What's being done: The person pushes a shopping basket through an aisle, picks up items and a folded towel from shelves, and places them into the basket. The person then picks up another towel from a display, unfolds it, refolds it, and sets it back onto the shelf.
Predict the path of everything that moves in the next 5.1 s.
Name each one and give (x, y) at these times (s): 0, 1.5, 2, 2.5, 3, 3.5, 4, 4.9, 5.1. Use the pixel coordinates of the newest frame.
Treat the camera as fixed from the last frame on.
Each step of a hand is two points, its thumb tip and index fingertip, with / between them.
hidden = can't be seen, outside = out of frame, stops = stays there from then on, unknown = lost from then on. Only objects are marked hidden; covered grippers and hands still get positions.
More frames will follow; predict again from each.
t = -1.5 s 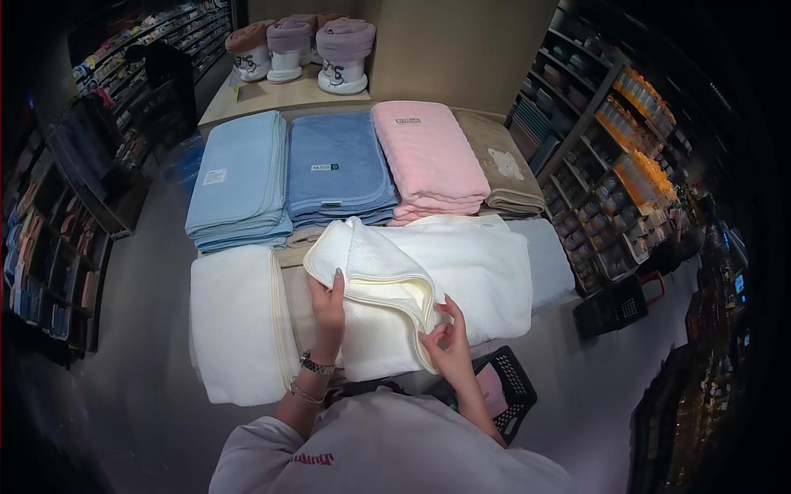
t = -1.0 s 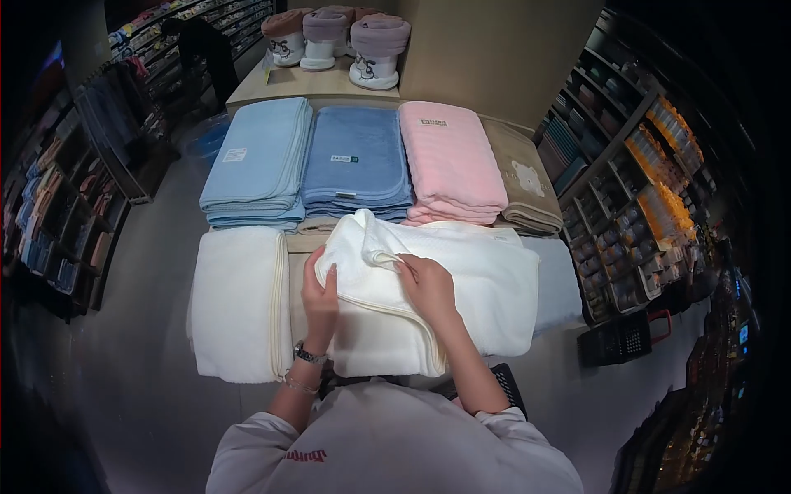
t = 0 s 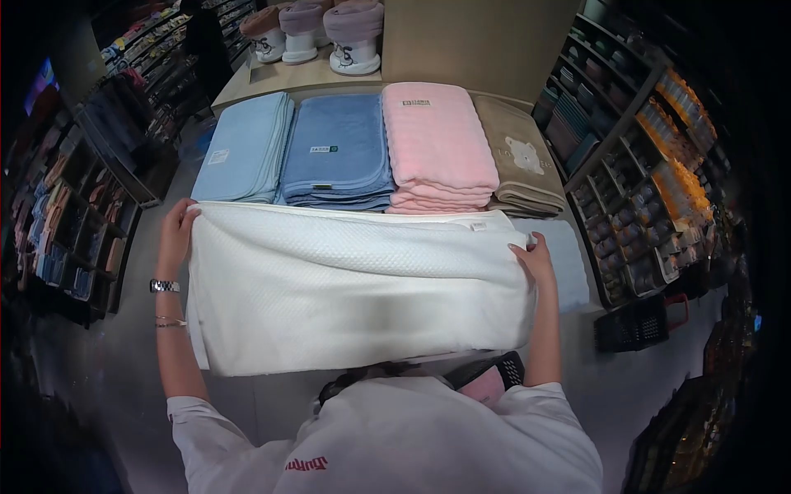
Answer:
white textured towel with cream trim: (365, 287) (248, 255) (306, 294) (307, 301) (285, 298) (280, 294) (255, 314) outside outside
left hand: (198, 211)/(196, 211) (83, 248)/(77, 239) (171, 312)/(172, 301) (179, 336)/(179, 329) (159, 278)/(162, 272) (176, 300)/(168, 291) (156, 302)/(153, 295) unknown
right hand: (514, 248)/(527, 239) (605, 187)/(616, 174) (495, 329)/(500, 313) (486, 375)/(490, 354) (471, 326)/(479, 321) (415, 322)/(418, 312) (497, 327)/(498, 318) unknown

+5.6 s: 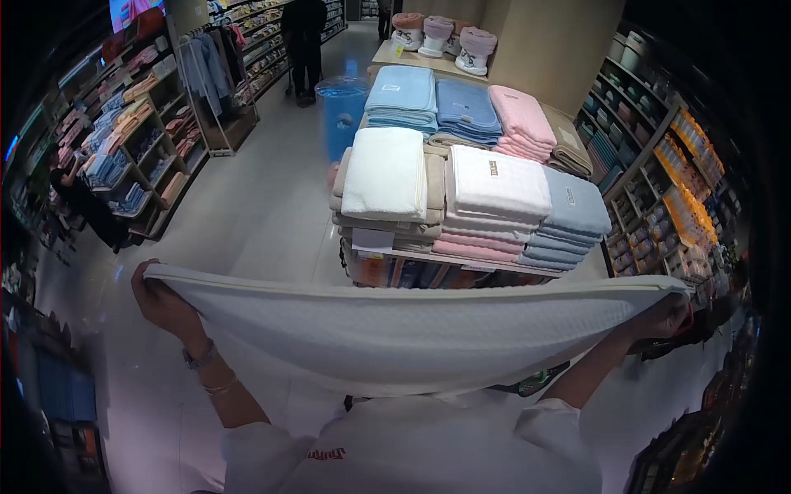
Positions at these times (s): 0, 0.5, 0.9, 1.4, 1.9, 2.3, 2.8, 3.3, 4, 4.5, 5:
white textured towel with cream trim: (414, 331) (365, 370) (382, 355) (504, 235) (551, 106) (512, 90) (478, 106) (480, 121) (484, 163) (475, 181) (476, 179)
left hand: (148, 275)/(147, 266) (158, 343)/(162, 337) (147, 309)/(153, 301) (236, 169)/(213, 164) (362, 8)/(347, 4) outside (394, 22)/(393, 21) (372, 87)/(376, 86) (378, 168)/(380, 169) (379, 206)/(378, 205) (377, 213)/(377, 209)
right hand: (681, 299)/(678, 295) (626, 308)/(631, 301) (626, 311)/(625, 306) (665, 265)/(661, 256) (679, 150)/(680, 144) (646, 91)/(645, 87) (594, 89)/(594, 87) (606, 137)/(600, 133) (585, 209)/(585, 207) (572, 229)/(573, 229) (572, 226)/(573, 224)

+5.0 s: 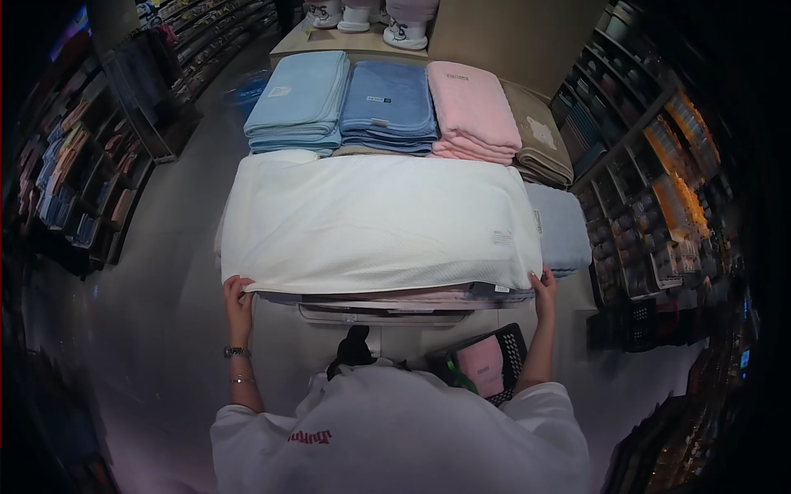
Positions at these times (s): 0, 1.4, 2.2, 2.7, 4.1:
white textured towel with cream trim: (383, 225) (354, 186) (366, 230) (359, 217) (365, 199)
left hand: (252, 289)/(251, 285) (126, 180)/(116, 147) (246, 171)/(248, 173) (250, 187)/(248, 182) (251, 187)/(250, 180)
right hand: (533, 273)/(536, 267) (675, 199)/(669, 187) (510, 190)/(509, 193) (512, 198)/(519, 189) (510, 200)/(510, 198)

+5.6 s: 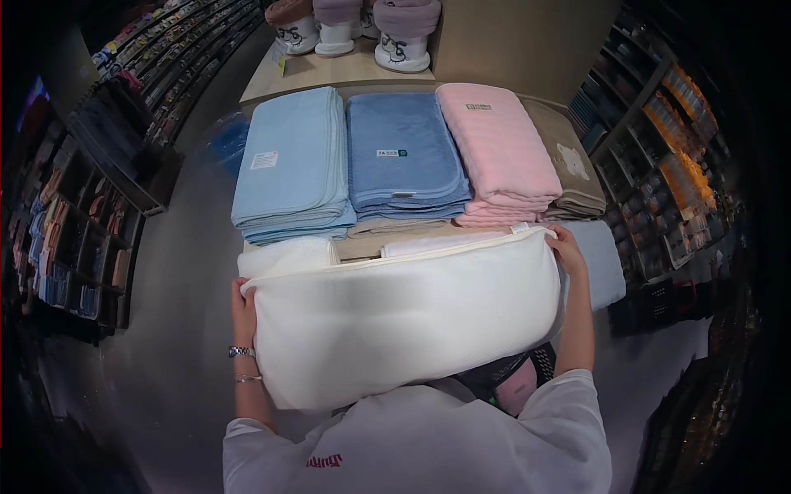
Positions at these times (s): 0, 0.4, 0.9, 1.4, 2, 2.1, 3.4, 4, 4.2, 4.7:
white textured towel with cream trim: (402, 319) (406, 337) (457, 420) (461, 371) (472, 206) (488, 277) (463, 317) (507, 313) (489, 313) (496, 313)
left hand: (253, 288)/(249, 284) (229, 305)/(226, 300) (160, 392)/(155, 375) (104, 298)/(104, 277) (91, 163)/(92, 152) (108, 294)/(106, 271) (567, 244)/(557, 243) (577, 228)/(575, 219) (571, 232)/(569, 223) (578, 219)/(576, 213)
right hand: (544, 237)/(545, 236) (591, 257)/(596, 250) (666, 296)/(667, 301) (693, 231)/(688, 222) (708, 174)/(705, 164) (698, 239)/(697, 226) (552, 362)/(547, 353) (579, 361)/(582, 356) (568, 350)/(570, 345) (592, 366)/(599, 360)

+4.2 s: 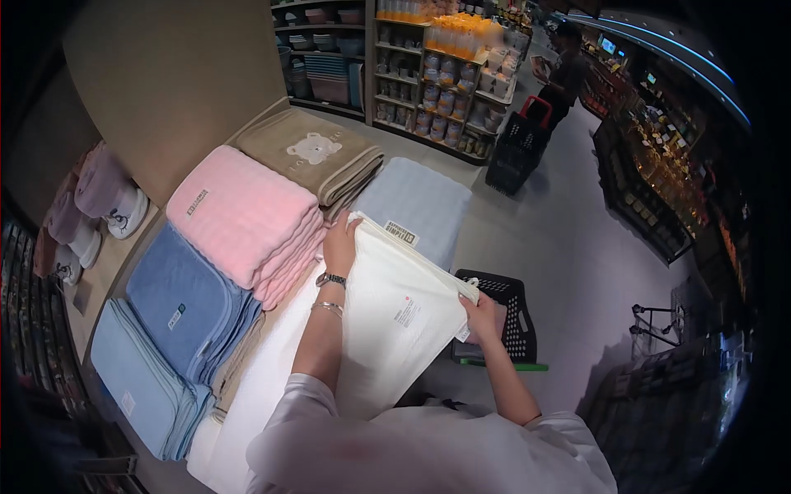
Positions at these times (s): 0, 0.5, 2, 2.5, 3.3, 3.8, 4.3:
white textured towel with cream trim: (358, 352) (347, 368) (304, 468) (295, 442) (290, 441) (302, 435) (305, 437)
left hand: (356, 218)/(349, 212) (334, 221)/(330, 214) (227, 352)/(214, 330) (248, 390)/(238, 378) (307, 399)/(282, 382) (262, 391)/(240, 381) outside
right hand: (461, 299)/(459, 291) (487, 306)/(489, 293) (425, 449)/(421, 453) (389, 458)/(374, 463) (280, 328)/(278, 319) (336, 364)/(337, 344) (319, 411)/(291, 388)

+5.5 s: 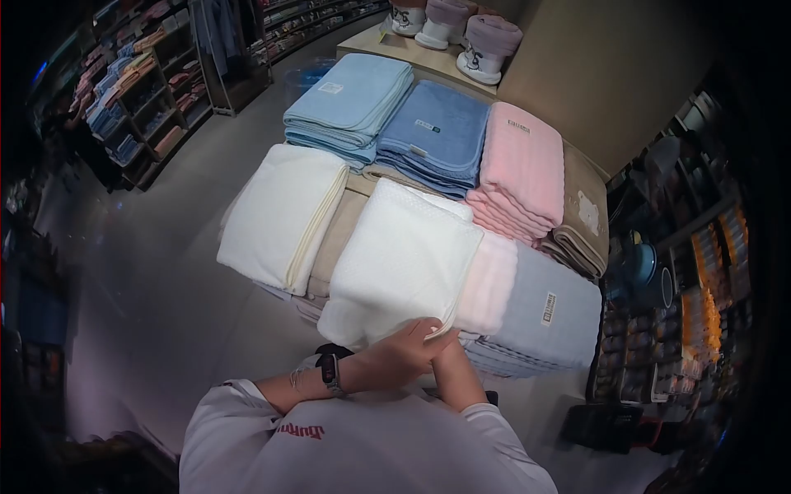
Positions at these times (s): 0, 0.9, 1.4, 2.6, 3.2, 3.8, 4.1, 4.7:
white textured towel with cream trim: (402, 262) (399, 271) (401, 266) (469, 45) (434, 109) (438, 114) (436, 102) (434, 103)
left hand: (428, 368)/(453, 331) (390, 362)/(413, 354) (347, 296)/(340, 273) (412, 36)/(413, 25) (427, 82)/(431, 68) (426, 91)/(428, 79) (427, 131)/(445, 115) (388, 129)/(416, 118)
right hand: (417, 274)/(417, 266) (464, 220)/(474, 204) (461, 225)/(468, 220) (526, 71)/(541, 57) (467, 142)/(468, 133) (456, 159)/(464, 144) (462, 148)/(466, 138) (456, 155)/(465, 146)

